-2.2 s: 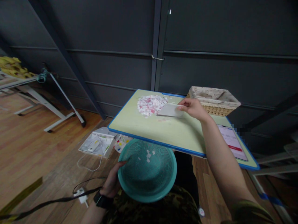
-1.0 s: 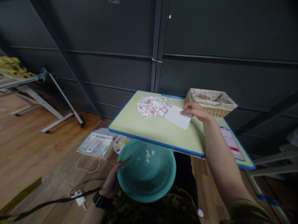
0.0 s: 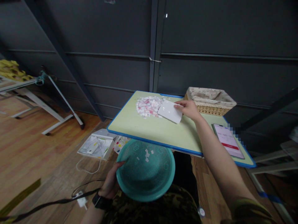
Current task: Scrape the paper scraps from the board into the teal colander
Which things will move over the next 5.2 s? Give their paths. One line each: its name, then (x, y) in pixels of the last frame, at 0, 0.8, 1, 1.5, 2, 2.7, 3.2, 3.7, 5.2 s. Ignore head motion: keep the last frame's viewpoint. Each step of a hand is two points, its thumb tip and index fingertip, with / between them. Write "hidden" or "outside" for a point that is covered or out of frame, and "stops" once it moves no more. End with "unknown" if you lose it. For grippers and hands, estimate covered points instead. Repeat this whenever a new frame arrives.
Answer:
white plastic scraper: (170, 111) (176, 116) (176, 115) (176, 116) (173, 118) (176, 118) (174, 115) (173, 117) (170, 118)
right hand: (175, 107)/(173, 106) (178, 110)/(177, 110) (178, 109)/(177, 109) (178, 110)/(177, 110) (175, 112)/(174, 111) (177, 112)/(176, 111) (176, 110)/(175, 109) (176, 111)/(174, 110) (172, 114)/(171, 112)

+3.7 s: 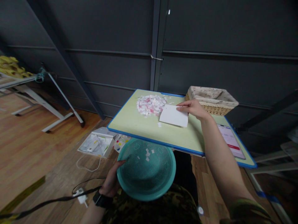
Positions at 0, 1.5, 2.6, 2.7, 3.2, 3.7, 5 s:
white plastic scraper: (174, 116) (171, 117) (162, 126) (161, 126) (160, 128) (161, 122) (176, 121)
teal colander: (146, 169) (148, 169) (148, 169) (149, 169) (149, 169) (149, 170) (152, 172)
right hand: (177, 110)/(175, 109) (173, 113)/(172, 111) (165, 122)/(166, 120) (165, 122)/(165, 119) (163, 124)/(164, 122) (165, 118)/(166, 116) (176, 115)/(175, 113)

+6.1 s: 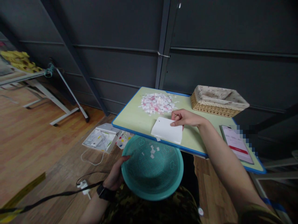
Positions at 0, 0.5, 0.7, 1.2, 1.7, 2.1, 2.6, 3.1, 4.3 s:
white plastic scraper: (167, 130) (170, 122) (164, 126) (185, 121) (164, 109) (148, 115) (161, 105) (165, 104) (164, 110)
teal colander: (152, 167) (152, 167) (152, 167) (150, 164) (148, 163) (147, 163) (148, 165) stops
right hand: (171, 127)/(175, 123) (175, 120)/(178, 116) (169, 124)/(173, 120) (188, 118)/(193, 114) (171, 107)/(169, 105) (153, 119)/(148, 114) (166, 105)/(164, 102) (169, 103)/(167, 99) (166, 107)/(164, 105)

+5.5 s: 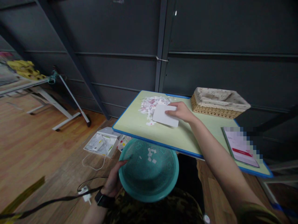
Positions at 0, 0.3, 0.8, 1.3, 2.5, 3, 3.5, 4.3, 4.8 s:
white plastic scraper: (166, 116) (165, 118) (164, 118) (165, 117) (156, 121) (154, 124) (155, 127) (156, 133) (171, 113)
teal colander: (149, 169) (149, 169) (149, 169) (149, 169) (145, 165) stops
right hand: (167, 112)/(166, 111) (166, 115)/(164, 113) (165, 115)/(163, 114) (166, 115)/(164, 113) (159, 120)/(158, 120) (156, 122)/(155, 121) (156, 126)/(161, 125) (156, 132)/(159, 130) (170, 107)/(173, 109)

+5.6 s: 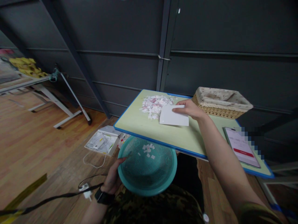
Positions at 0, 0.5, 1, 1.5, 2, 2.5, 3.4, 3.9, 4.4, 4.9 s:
white plastic scraper: (174, 115) (176, 114) (171, 112) (171, 114) (170, 112) (170, 112) (165, 113) (166, 113) (167, 113) (162, 117)
right hand: (173, 111)/(176, 112) (175, 110)/(178, 111) (172, 108)/(174, 109) (171, 109)/(172, 110) (171, 107)/(171, 108) (172, 106)/(172, 108) (166, 108)/(167, 110) (166, 109)/(167, 110) (167, 108)/(168, 109) (163, 110)/(163, 112)

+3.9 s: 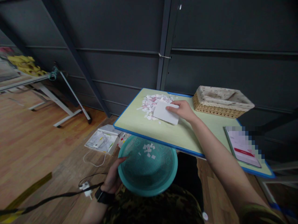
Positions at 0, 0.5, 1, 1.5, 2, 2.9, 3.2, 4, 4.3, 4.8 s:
white plastic scraper: (166, 113) (167, 112) (162, 116) (162, 117) (162, 119) (160, 122) (168, 122) (170, 121) (171, 120) (166, 118)
right hand: (166, 108)/(167, 109) (167, 107)/(168, 108) (163, 109)/(163, 111) (162, 111)/(163, 113) (162, 114)/(164, 116) (160, 117)/(162, 119) (166, 118)/(167, 118) (167, 117)/(169, 117) (168, 116)/(170, 117) (165, 114)/(168, 116)

